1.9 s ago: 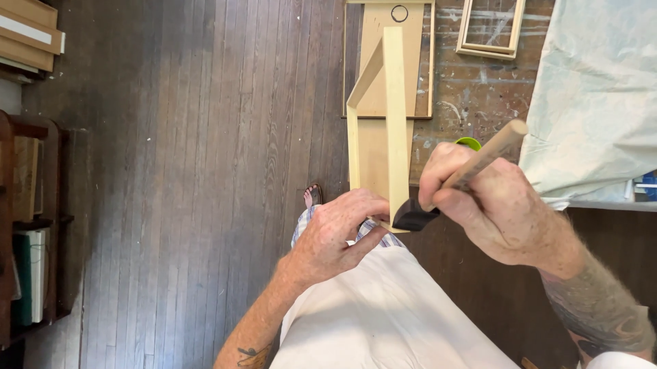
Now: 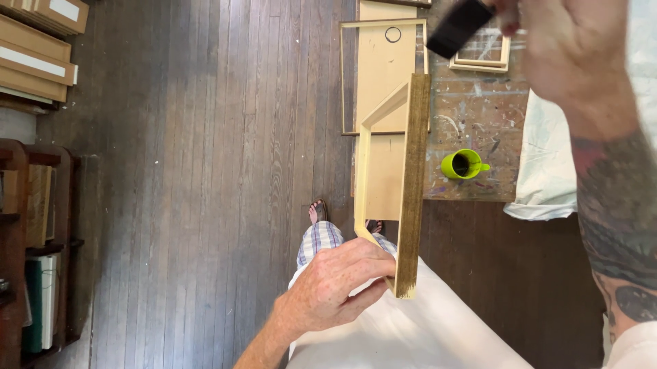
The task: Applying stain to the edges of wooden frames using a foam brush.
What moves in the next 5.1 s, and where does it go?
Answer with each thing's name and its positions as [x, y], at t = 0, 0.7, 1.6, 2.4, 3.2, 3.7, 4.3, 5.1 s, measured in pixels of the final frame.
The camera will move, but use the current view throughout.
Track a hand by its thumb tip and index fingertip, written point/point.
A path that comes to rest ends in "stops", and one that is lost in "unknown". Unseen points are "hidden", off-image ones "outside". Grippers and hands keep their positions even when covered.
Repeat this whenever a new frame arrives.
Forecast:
rectangular wooden frame: [391, 182] [388, 168] [388, 178] [389, 192] [389, 180] [385, 176] [385, 110] [375, 141]
black foam brush with wooden handle: [483, 12] [505, 221] [491, 187] hidden [487, 107] [463, 143] [446, 168] [421, 116]
left hand: [387, 276]/[398, 272] [396, 255]/[405, 249] [395, 265]/[407, 260] [388, 283]/[399, 278] [389, 269]/[401, 263] [382, 262]/[391, 258] [401, 197]/[410, 168] [366, 241]/[364, 205]
right hand: outside/[503, 5] [476, 250]/[450, 245] [465, 212]/[443, 206] unknown

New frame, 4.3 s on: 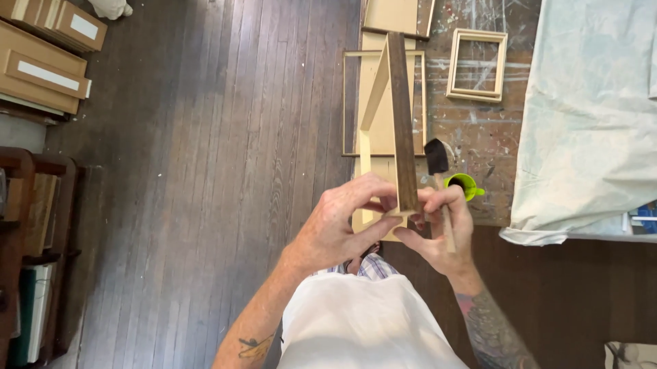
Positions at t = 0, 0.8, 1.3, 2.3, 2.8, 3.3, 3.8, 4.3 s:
rectangular wooden frame: [385, 138] [375, 166] [378, 168] [363, 170] [366, 171] [371, 174] [384, 173] [393, 179]
black foam brush with wooden handle: [441, 195] [419, 144] [475, 163] [471, 192] [469, 193] [474, 194] [494, 190] [495, 193]
left hand: [398, 221]/[407, 195] [364, 262]/[363, 227] [376, 254]/[382, 236] [376, 254]/[373, 237] [379, 252]/[375, 237] [382, 253]/[380, 240] [390, 250]/[390, 239] [386, 259]/[393, 238]
right hand: [391, 226]/[427, 208] [384, 150]/[413, 146] [458, 156]/[461, 152] [465, 190]/[466, 189] [463, 191]/[464, 190] [468, 189]/[471, 189] [496, 189]/[495, 189] [483, 197]/[460, 205]

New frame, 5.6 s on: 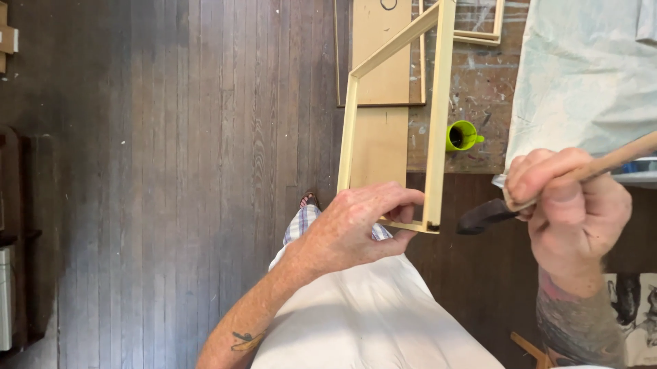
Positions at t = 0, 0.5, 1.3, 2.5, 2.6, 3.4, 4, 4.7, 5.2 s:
rectangular wooden frame: [394, 133] [402, 126] [422, 136] [410, 91] [402, 80] [385, 99] [377, 121] [385, 121] [373, 121]
black foam brush with wooden handle: [563, 180] [526, 165] [551, 61] [588, 74] [508, 118] [431, 106] [426, 98] [427, 98] [480, 99]
left hand: [402, 226]/[420, 208] [407, 227]/[420, 205] [413, 247]/[432, 228] [411, 189]/[416, 150] [407, 161]/[409, 121] [378, 134]/[375, 103] [370, 197]/[382, 158] [382, 142]/[389, 113] [368, 130]/[375, 109]
right hand: [549, 182]/[515, 193] [500, 175]/[473, 186] [530, 66]/[499, 80] [575, 68]/[559, 57] [496, 125]/[494, 117] [382, 120]/[426, 106] [389, 101]/[422, 90] [389, 104]/[420, 90] [469, 93]/[467, 88]

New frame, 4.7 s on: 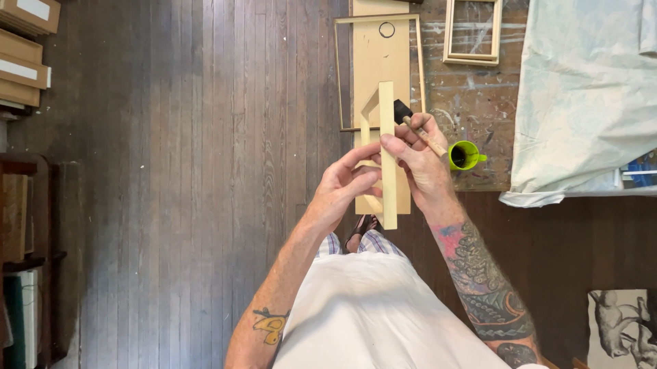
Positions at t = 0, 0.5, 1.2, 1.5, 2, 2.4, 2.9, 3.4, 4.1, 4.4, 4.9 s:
rectangular wooden frame: [380, 154] [369, 153] [365, 155] [372, 154] [374, 158] [374, 159] [375, 159] [375, 163] [371, 175] [373, 173] [370, 164]
black foam brush with wooden handle: [419, 131] [470, 130] [458, 163] [418, 193] [424, 198] [427, 198] [425, 186] [422, 155] [421, 61] [432, 32] [423, 187]
left hand: [377, 174]/[383, 146] [364, 162]/[371, 141] [361, 153]/[374, 134] [369, 154]/[383, 134] [369, 159]/[385, 138] [370, 158]/[386, 136] [368, 157]/[385, 135] [358, 154]/[385, 135] [344, 158]/[387, 147] [340, 157]/[386, 147] [337, 143]/[382, 134]
right hand: [382, 138]/[412, 124] [460, 125]/[458, 120] [437, 166]/[424, 172] [401, 200]/[400, 202] [403, 204]/[402, 210] [401, 207]/[402, 215] [406, 199]/[400, 203] [404, 165]/[399, 165] [413, 40]/[411, 54] outside/[438, 22] [402, 199]/[401, 199]

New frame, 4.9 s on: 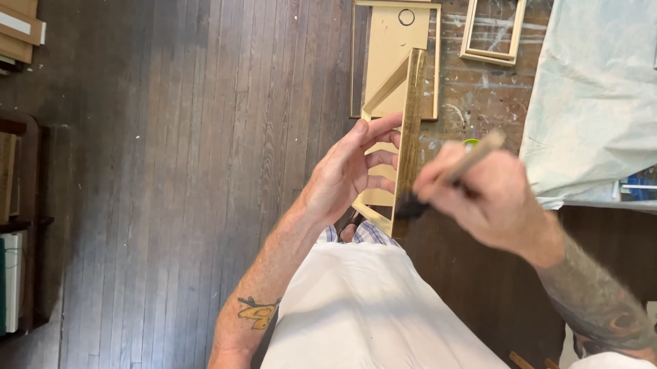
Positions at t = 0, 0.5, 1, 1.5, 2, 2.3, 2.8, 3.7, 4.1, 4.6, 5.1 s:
rectangular wooden frame: [390, 149] [393, 153] [391, 164] [392, 165] [393, 166] [393, 169] [391, 154] [388, 159] [367, 169] [353, 162] [356, 162]
black foam brush with wooden handle: [448, 176] [456, 148] [466, 29] [470, 43] [476, 15] outside [437, 205] [594, 163] [523, 214] [518, 209] [523, 199]
left hand: [360, 123]/[404, 119] [361, 131]/[406, 125] [361, 144]/[408, 136] [358, 145]/[406, 139] [354, 148]/[405, 142] [357, 149]/[407, 144] [356, 128]/[405, 123] [400, 140]/[411, 145] [379, 151]/[385, 157] [361, 147]/[362, 148] [363, 152]/[363, 151]
right hand: [425, 187]/[422, 187] [434, 158]/[427, 160] [465, 9]/[456, 20] [466, 22]/[455, 40] outside outside [417, 218]/[411, 218] [593, 152]/[572, 159] [522, 206]/[511, 211] [517, 202]/[505, 207] [522, 193]/[511, 199]

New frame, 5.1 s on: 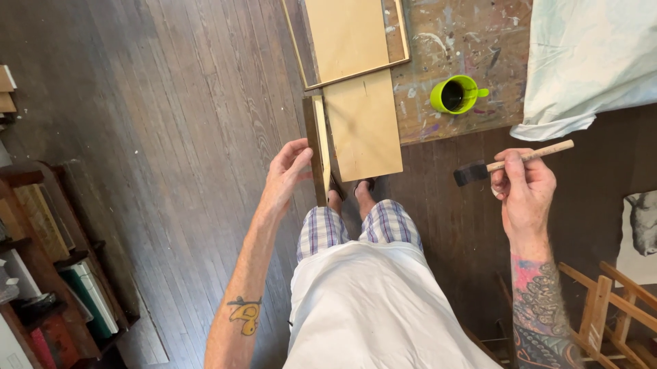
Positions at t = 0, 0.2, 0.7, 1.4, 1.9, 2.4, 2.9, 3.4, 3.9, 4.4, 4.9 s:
rectangular wooden frame: [318, 151] [316, 151] [330, 141] [362, 124] stops
black foam brush with wooden handle: [513, 161] [512, 156] [518, 157] [539, 177] [544, 190] [486, 121] [477, 85] [469, 85] [474, 77] [457, 86] [465, 85]
left hand: [309, 151]/[314, 145] [307, 149]/[311, 143] [328, 137]/[330, 131] [410, 121]/[400, 112] [409, 135]/[404, 128] [341, 176]/[344, 174] [423, 141]/[405, 105] [454, 119]/[449, 75] stops
right hand: [511, 153]/[498, 162] [509, 148]/[497, 157] [515, 148]/[503, 157] [536, 169]/[524, 175] [540, 183]/[529, 188] [477, 116]/[473, 115] [470, 84]/[473, 81] [459, 85]/[462, 81] [469, 78]/[470, 82] [454, 93]/[462, 87] [462, 90]/[461, 90]

